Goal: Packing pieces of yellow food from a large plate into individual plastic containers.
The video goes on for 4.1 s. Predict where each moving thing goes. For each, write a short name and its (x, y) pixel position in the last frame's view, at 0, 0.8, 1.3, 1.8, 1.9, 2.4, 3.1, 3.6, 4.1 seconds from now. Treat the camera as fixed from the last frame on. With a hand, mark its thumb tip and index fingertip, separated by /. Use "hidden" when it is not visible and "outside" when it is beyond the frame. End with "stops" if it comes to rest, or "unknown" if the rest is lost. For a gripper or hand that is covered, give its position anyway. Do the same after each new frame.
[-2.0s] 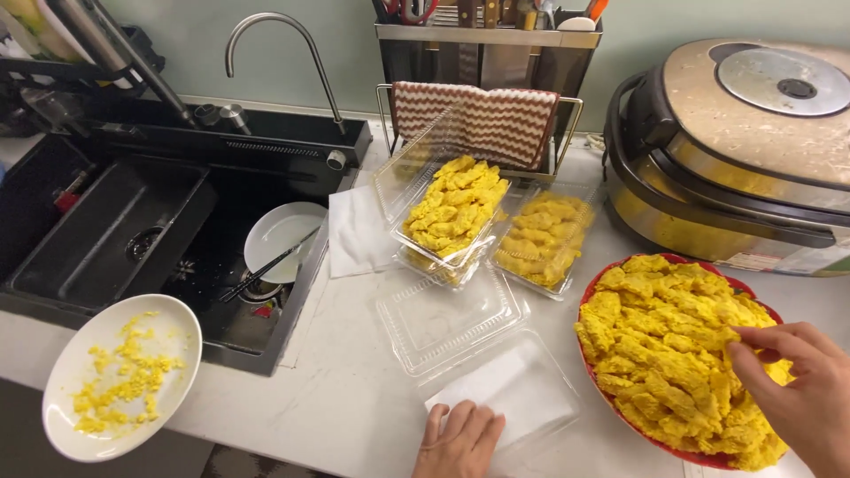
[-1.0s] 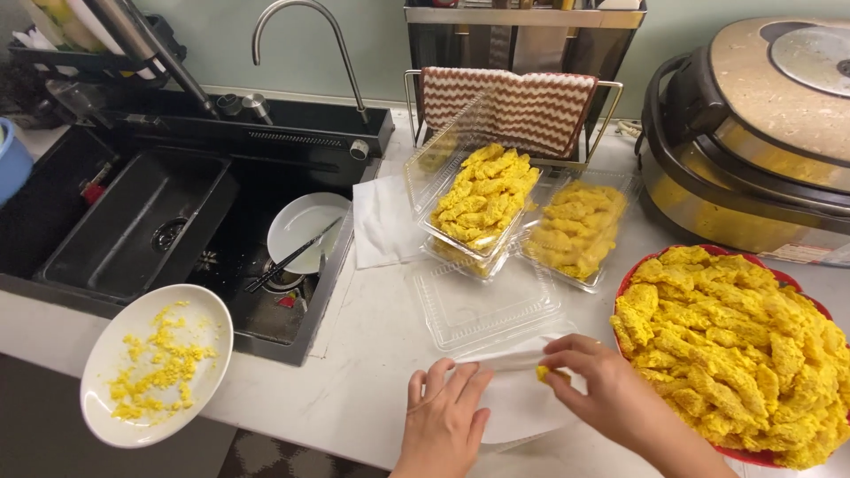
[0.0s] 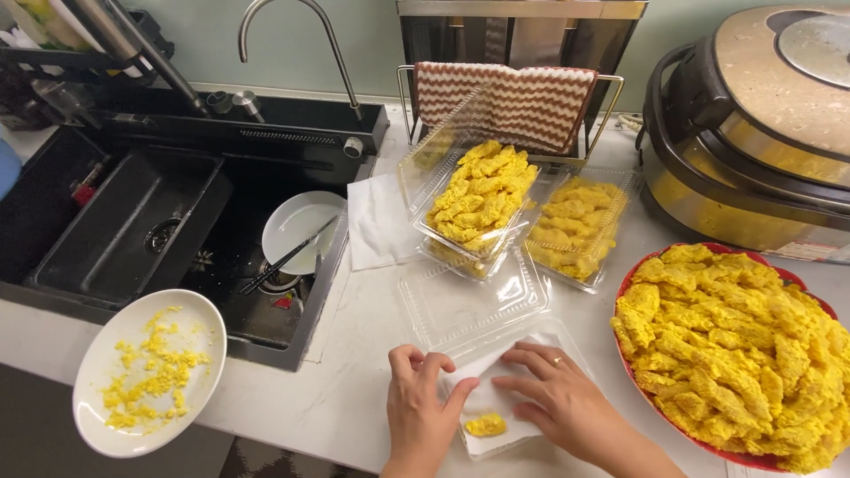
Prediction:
clear plastic clamshell container: (494, 345) (511, 346) (517, 348) (528, 348) (529, 348) (520, 343) (502, 334) stops
white paper liner: (507, 396) (530, 378) (537, 383) (542, 382) (544, 382) (537, 373) (528, 357) (526, 359) (529, 351)
yellow food strip: hidden hidden hidden (729, 365) (727, 359) (486, 391) (496, 386) stops
yellow food strip: hidden hidden hidden hidden hidden hidden (807, 357) (806, 332) (481, 379)
left hand: (472, 382)/(447, 372) (459, 365)/(465, 359) (459, 372)/(430, 352) (467, 366)/(461, 356) (467, 368)/(461, 358) (461, 365)/(458, 364) (457, 365)/(451, 373) stops
right hand: (514, 407)/(495, 384) (492, 411)/(483, 400) (589, 362)/(581, 341) (727, 380)/(730, 362) (739, 370)/(737, 354) (505, 396)/(507, 390) (771, 357)/(808, 336) (790, 347)/(821, 325) (489, 380)/(482, 369)

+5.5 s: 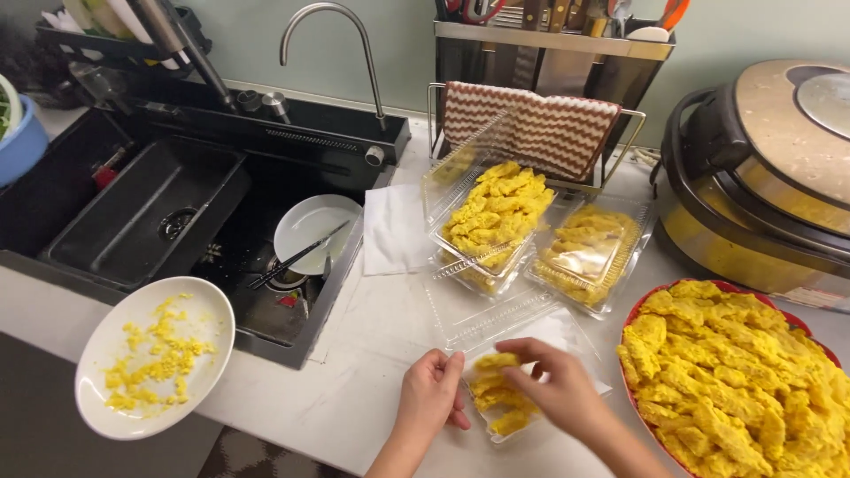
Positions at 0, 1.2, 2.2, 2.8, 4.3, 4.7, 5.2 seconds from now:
clear plastic clamshell container: (515, 345) (525, 351) (520, 351) (526, 345) (533, 353) stops
white paper liner: (538, 365) (545, 380) stops
yellow food strip: hidden hidden (644, 341) (574, 329) (479, 370) stops
left hand: (462, 354)/(452, 382) (462, 350)/(459, 382) (461, 351)/(459, 382) (460, 349)/(458, 380) (491, 399)/(460, 379) stops
right hand: (509, 370)/(501, 348) (732, 398)/(719, 360) (615, 354)/(618, 334) (576, 353)/(577, 328) (586, 350)/(577, 337) (570, 353)/(552, 333) (662, 344)/(641, 324)

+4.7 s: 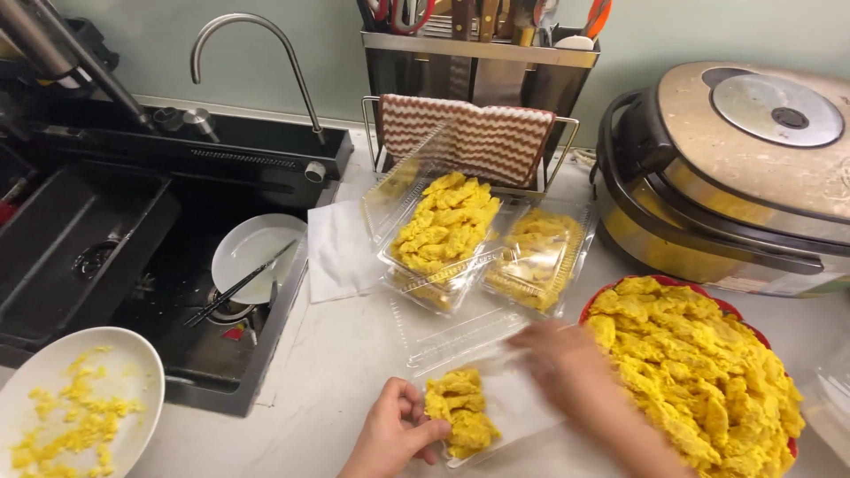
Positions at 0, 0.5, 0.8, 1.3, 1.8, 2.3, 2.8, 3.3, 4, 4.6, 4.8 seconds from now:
clear plastic clamshell container: (482, 372) (484, 370) (478, 364) (477, 367) (474, 363) stops
white paper liner: (507, 401) (506, 396) (502, 390) (499, 385) (497, 383) (489, 372) (495, 371) (493, 375) (497, 360) (495, 373) (496, 376)
yellow food strip: hidden (599, 337) (550, 369) (505, 417) stops
yellow food strip: hidden hidden hidden hidden (650, 387) (500, 396) stops
yellow food strip: hidden hidden hidden hidden hidden hidden (717, 360) (571, 347) (503, 379) stops
yellow food strip: hidden hidden hidden hidden hidden hidden hidden hidden (691, 353) (519, 355) (480, 366)
left hand: (449, 425)/(418, 407) (447, 422)/(417, 406) (444, 418)/(414, 403) (438, 414)/(409, 400) stops
right hand: (524, 366)/(507, 347) (611, 344)/(590, 326) (565, 379)/(547, 357) (589, 415)/(592, 389) (646, 409)/(635, 373) (529, 394)/(519, 375) (702, 368)/(714, 344) (591, 370)/(588, 352) (683, 358)/(684, 334) (528, 363)/(516, 350) (493, 372)/(479, 354)

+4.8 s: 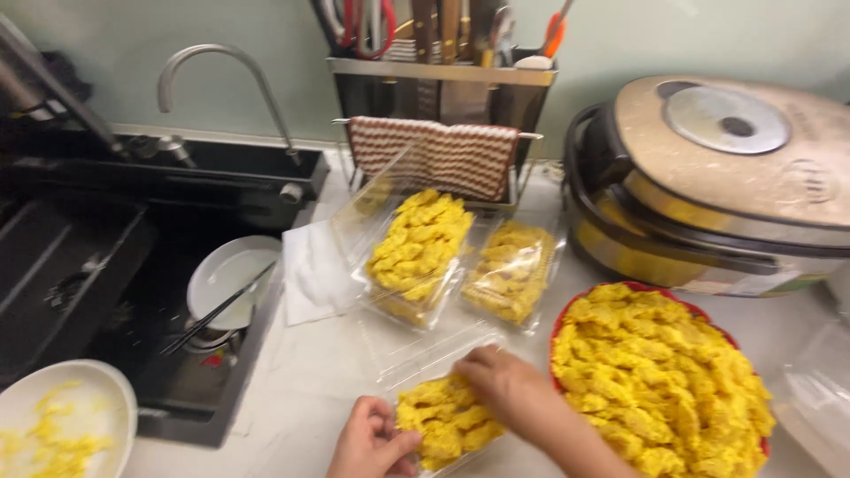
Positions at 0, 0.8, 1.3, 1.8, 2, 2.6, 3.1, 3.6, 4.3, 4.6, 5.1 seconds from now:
white paper liner: (476, 390) (482, 403) (481, 405) (480, 408) (475, 412) (463, 411) (462, 410) (474, 411) hidden hidden hidden
yellow food strip: (461, 381) (477, 376) hidden hidden hidden hidden hidden hidden hidden hidden hidden
yellow food strip: hidden (678, 332) (465, 369) (476, 366) (476, 366) (476, 366) (476, 366) (476, 366) hidden hidden hidden
yellow food strip: hidden hidden hidden (702, 413) (698, 409) (511, 394) (504, 422) (518, 417) hidden hidden hidden
yellow food strip: hidden hidden hidden hidden hidden hidden hidden (642, 418) (516, 379) (518, 392) (518, 392)
right hand: (472, 386)/(457, 369) (668, 343)/(661, 322) (475, 371)/(464, 362) (675, 419)/(691, 388) (684, 419)/(690, 392) (505, 403)/(513, 389) (503, 431)/(501, 415) (643, 437)/(636, 402) (508, 389)/(519, 375) (544, 408)/(544, 385) (630, 457)/(633, 430)

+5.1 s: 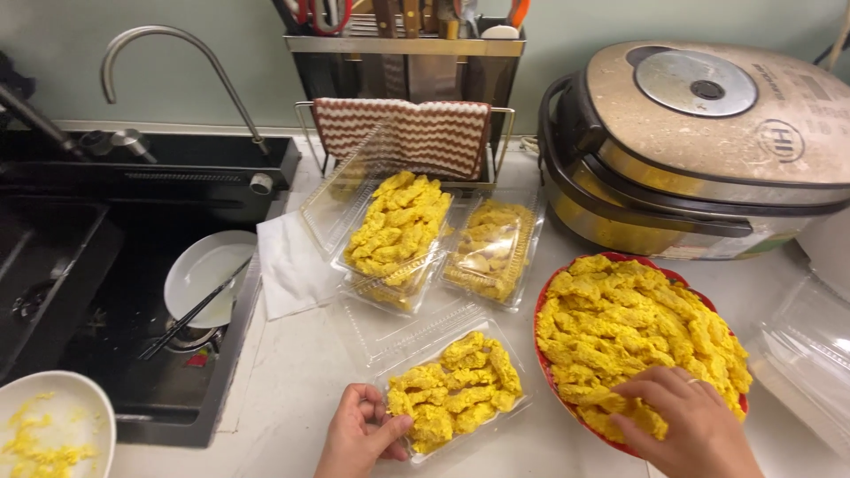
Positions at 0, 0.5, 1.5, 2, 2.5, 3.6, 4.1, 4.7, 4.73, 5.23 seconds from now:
yellow food strip: (622, 404) (536, 343) (463, 348) hidden hidden hidden hidden hidden hidden hidden
yellow food strip: hidden hidden (594, 389) (461, 361) (459, 364) hidden hidden hidden hidden hidden
yellow food strip: hidden hidden hidden hidden (598, 362) (445, 403) (461, 405) (461, 405) (461, 405) hidden
yellow food strip: hidden hidden hidden hidden hidden hidden (613, 382) (572, 359) (559, 364) (415, 415)
right hand: (613, 420)/(615, 394) (531, 359)/(530, 340) (601, 403)/(589, 374) (451, 367)/(448, 363) (594, 379)/(587, 338) (458, 411)/(445, 407) (608, 399)/(614, 364) (575, 376)/(567, 352) (563, 380)/(554, 356) (418, 448)/(422, 436)

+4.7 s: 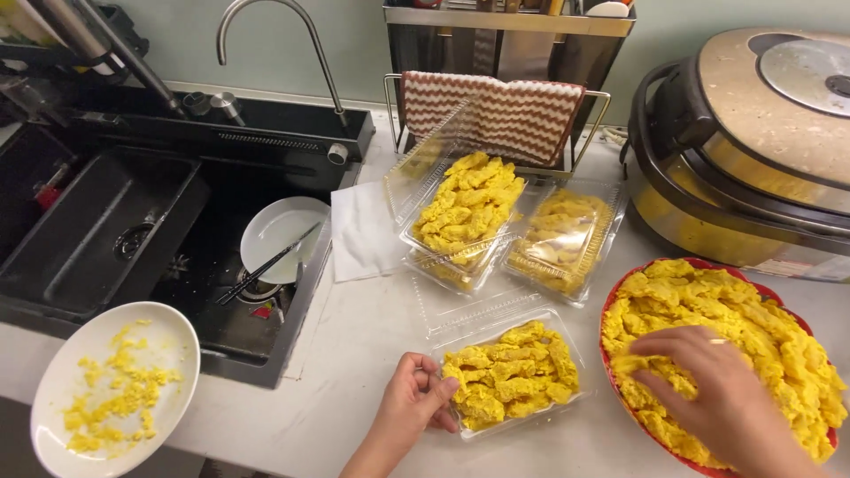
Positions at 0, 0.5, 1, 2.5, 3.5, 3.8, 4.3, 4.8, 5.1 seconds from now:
yellow food strip: (630, 364) (469, 392) hidden hidden hidden hidden hidden hidden hidden
yellow food strip: hidden hidden hidden (644, 294) (623, 297) (484, 351) (499, 343) stops
yellow food strip: hidden hidden hidden hidden hidden hidden hidden (719, 300) (645, 298)
left hand: (455, 379)/(436, 375) (451, 389)/(432, 376) (446, 401)/(420, 361) (459, 400)/(425, 356) (452, 381)/(437, 356) (449, 378)/(436, 354) (444, 386)/(429, 358) (451, 381)/(438, 357) (444, 375)/(439, 356)
right hand: (632, 381)/(624, 355) (469, 424)/(473, 413) (600, 352)/(607, 319) (630, 309)/(624, 289) (622, 314)/(619, 297) (489, 353)/(480, 340) (604, 338)/(567, 313) (713, 310)/(716, 295) (647, 323)/(641, 298)

